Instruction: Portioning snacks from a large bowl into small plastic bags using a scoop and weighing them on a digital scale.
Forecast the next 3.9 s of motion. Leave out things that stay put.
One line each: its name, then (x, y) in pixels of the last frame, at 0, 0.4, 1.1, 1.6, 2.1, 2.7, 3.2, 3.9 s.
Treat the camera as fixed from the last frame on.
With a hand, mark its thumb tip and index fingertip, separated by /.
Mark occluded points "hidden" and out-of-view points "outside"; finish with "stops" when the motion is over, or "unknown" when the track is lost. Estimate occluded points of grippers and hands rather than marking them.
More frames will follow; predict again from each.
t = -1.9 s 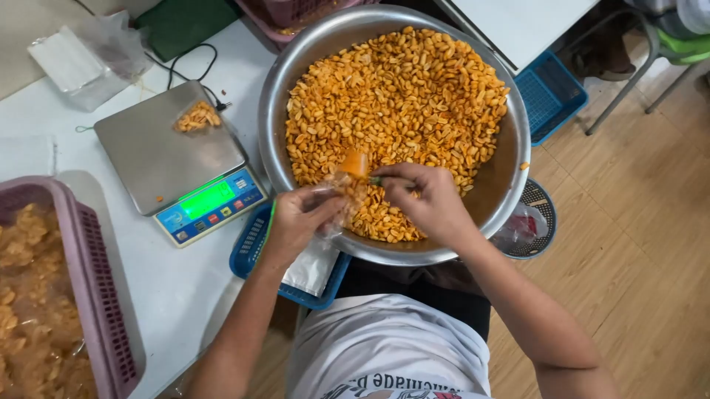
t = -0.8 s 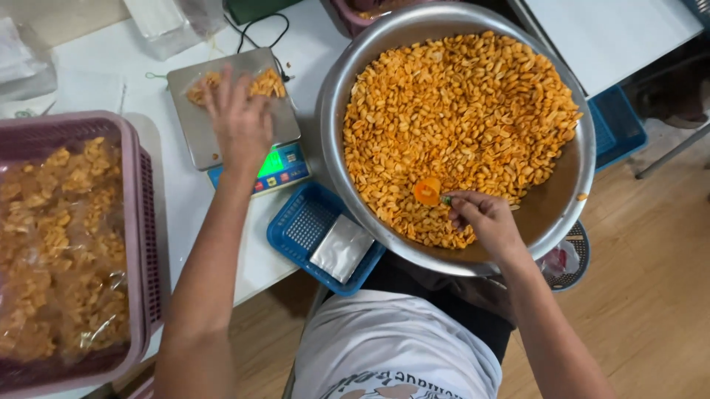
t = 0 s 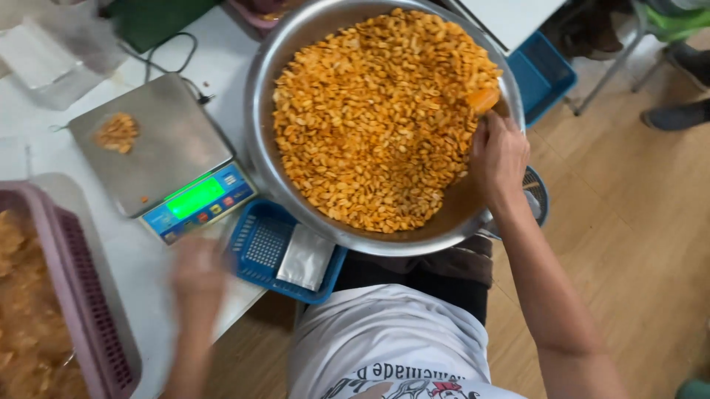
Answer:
orange scoop with green handle: (481, 100) (418, 189) (355, 170) (374, 148) (398, 159) (420, 160) (435, 168) (368, 200)
small clear snack bag: (117, 133) (117, 133) (117, 133) (117, 133) (117, 133) (103, 148) hidden hidden
small clear snack bag: hidden (300, 258) (313, 197) (360, 181) (271, 123) (167, 121) stops
left hand: (252, 241)/(233, 227) (286, 245)/(283, 249) (316, 202)/(311, 195) (365, 196)/(365, 171) (257, 123)/(261, 122) (68, 148)/(64, 143) outside (270, 242)/(278, 238)
right hand: (480, 127)/(480, 137) (418, 208)/(420, 208) (388, 174)/(377, 172) (403, 176)/(395, 164) (418, 178)/(411, 167) (442, 169)/(443, 169) (434, 190)/(440, 193) (378, 215)/(373, 222)

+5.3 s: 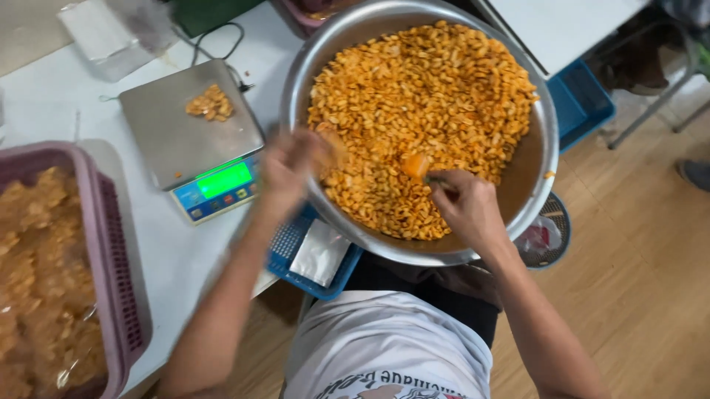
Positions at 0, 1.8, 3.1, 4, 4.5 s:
orange scoop with green handle: (417, 166) (434, 179) (374, 179) (434, 139) (377, 202)
small clear snack bag: (327, 151) (145, 106) stops
small clear snack bag: hidden hidden (335, 194) (405, 176) (387, 167)
left hand: (317, 144)/(310, 144) (74, 348)/(61, 354) (332, 202)/(329, 200) (398, 192)/(404, 160) (385, 185)/(383, 147)
right hand: (431, 190)/(426, 179) (456, 198)/(448, 187) (410, 187)/(398, 187) (457, 170)/(448, 159) (403, 211)/(390, 208)

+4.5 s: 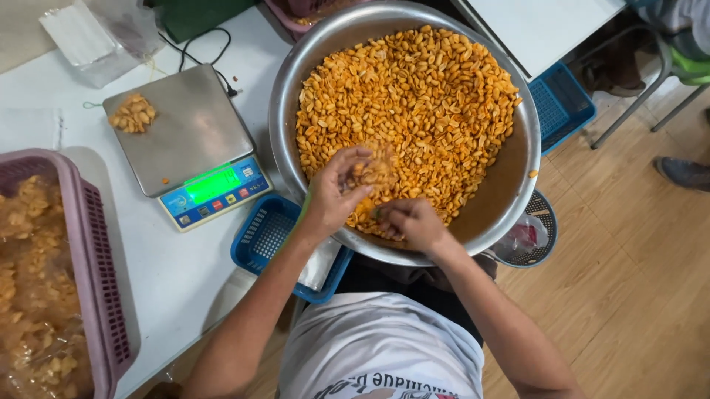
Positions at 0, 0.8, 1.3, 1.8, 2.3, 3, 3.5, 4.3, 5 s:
orange scoop with green handle: (365, 207) (417, 149) (395, 198) (399, 204) (449, 168) (350, 192) (370, 166) (392, 196) (392, 207)
small clear snack bag: (374, 172) (366, 184) (212, 109) (212, 109) (212, 109) (212, 109) (212, 109) (212, 109) (369, 197)
small clear snack bag: hidden hidden hidden hidden hidden (311, 208) (362, 201) (155, 113) (157, 117)
left hand: (373, 190)/(369, 153) (360, 172)/(363, 168) (176, 135)/(166, 102) (42, 290)/(33, 311) (315, 249)/(291, 236) (310, 214)/(313, 211) (364, 194)/(362, 174) (188, 121)/(189, 113) (359, 195)/(361, 171)
right hand: (391, 215)/(378, 212) (450, 165)/(441, 156) (420, 207)/(411, 205) (426, 213)/(416, 207) (446, 189)/(451, 195) (385, 200)/(373, 198) (393, 192)/(386, 180) (402, 215)/(405, 207) (404, 216)/(404, 207)

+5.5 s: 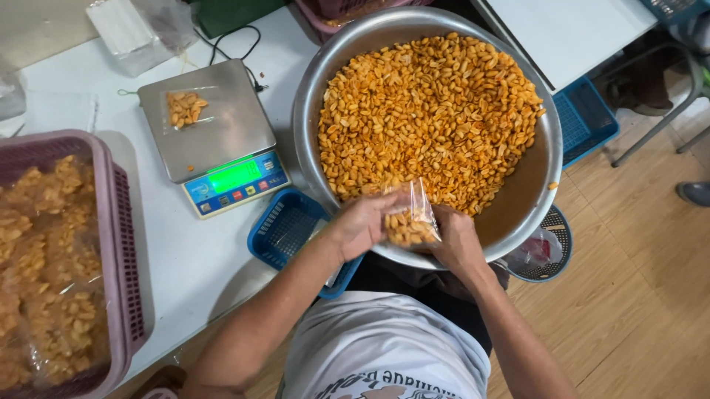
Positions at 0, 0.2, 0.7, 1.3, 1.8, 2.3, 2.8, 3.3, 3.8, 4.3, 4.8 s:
orange scoop with green handle: (407, 204) (407, 201) (406, 206) (397, 183) (369, 213) (384, 180) (402, 159) (426, 155) (430, 169) (402, 185) (404, 152)
small clear snack bag: (408, 222) (388, 243) hidden hidden hidden hidden hidden hidden hidden hidden hidden
small clear snack bag: (186, 107) (186, 107) (186, 107) (186, 107) (186, 107) (186, 107) (186, 107) (186, 107) (186, 107) (167, 103) (380, 192)
small clear snack bag: hidden hidden hidden hidden hidden (306, 200) (381, 199) (404, 185) (282, 102) (238, 112) (238, 112)
left hand: (394, 197)/(411, 198) (385, 212)/(401, 215) (96, 223)/(79, 214) (325, 245)/(305, 239) (329, 241)/(302, 230) (302, 207)/(309, 201) (387, 196)/(387, 178) (403, 202)/(407, 172) (288, 102)/(289, 104) (170, 105)/(171, 103) (384, 219)/(382, 165)
right hand: (418, 226)/(423, 223) (418, 222)/(418, 213) (419, 223)/(418, 214) (399, 200)/(399, 198) (391, 209)/(385, 206) (420, 190)/(411, 189) (425, 182)/(417, 170) (461, 175)/(449, 163) (464, 181)/(452, 173) (430, 196)/(419, 191) (430, 183)/(424, 168)

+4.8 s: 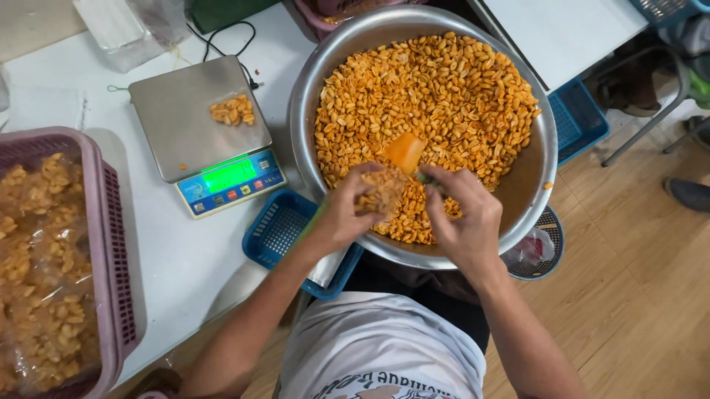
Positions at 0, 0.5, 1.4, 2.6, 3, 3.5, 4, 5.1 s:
orange scoop with green handle: (405, 152) (430, 174) (369, 209) (407, 174) (380, 202) (378, 208) (409, 159) (374, 191)
small clear snack bag: (232, 111) (232, 111) (232, 111) (232, 111) (232, 111) (286, 138) (365, 188) hidden
small clear snack bag: hidden hidden (292, 209) (342, 159) (171, 111) stops
left hand: (383, 219)/(382, 164) (110, 204)/(117, 208) (282, 218)/(291, 213) (333, 149)/(333, 138) (228, 127)/(223, 116) (276, 131)/(260, 110) (366, 222)/(367, 177) (320, 235)/(298, 225)
right hand: (431, 184)/(425, 168) (443, 198)/(439, 187) (391, 205)/(386, 205) (420, 198)/(417, 186) (402, 218)/(393, 211) (402, 221)/(391, 212) (434, 186)/(426, 174) (399, 209)/(394, 206)

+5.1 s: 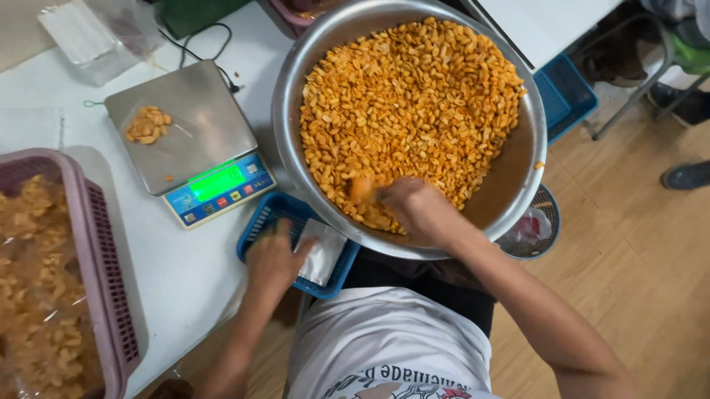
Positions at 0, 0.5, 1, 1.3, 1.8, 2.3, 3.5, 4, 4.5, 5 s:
orange scoop with green handle: (362, 188) (375, 195) (366, 164) (369, 155) (390, 177) (375, 194) (406, 140) (398, 166) (377, 188) (363, 191)
small clear snack bag: (148, 124) (148, 124) (148, 124) (148, 124) (148, 124) (145, 122) (379, 176) (167, 102) (141, 108) (141, 108)
small clear snack bag: hidden (279, 213) (331, 191) (363, 188) (285, 110) (213, 101) (213, 101) (213, 101) (220, 117) (331, 168)
left hand: (312, 237)/(289, 229) (276, 225)/(281, 221) (335, 201)/(329, 194) (368, 196)/(366, 170) (277, 115)/(281, 115) (136, 128)/(138, 133) (382, 188)/(381, 161) (178, 105)/(172, 103) (187, 103)/(191, 99) (338, 194)/(327, 148)
right hand: (388, 204)/(383, 201) (393, 208)/(386, 205) (402, 175)/(388, 170) (396, 183)/(388, 171) (399, 197)/(400, 198) (405, 197)/(393, 195) (446, 158)/(434, 146) (430, 179)/(418, 174) (398, 196)/(391, 192) (386, 195)/(380, 191)

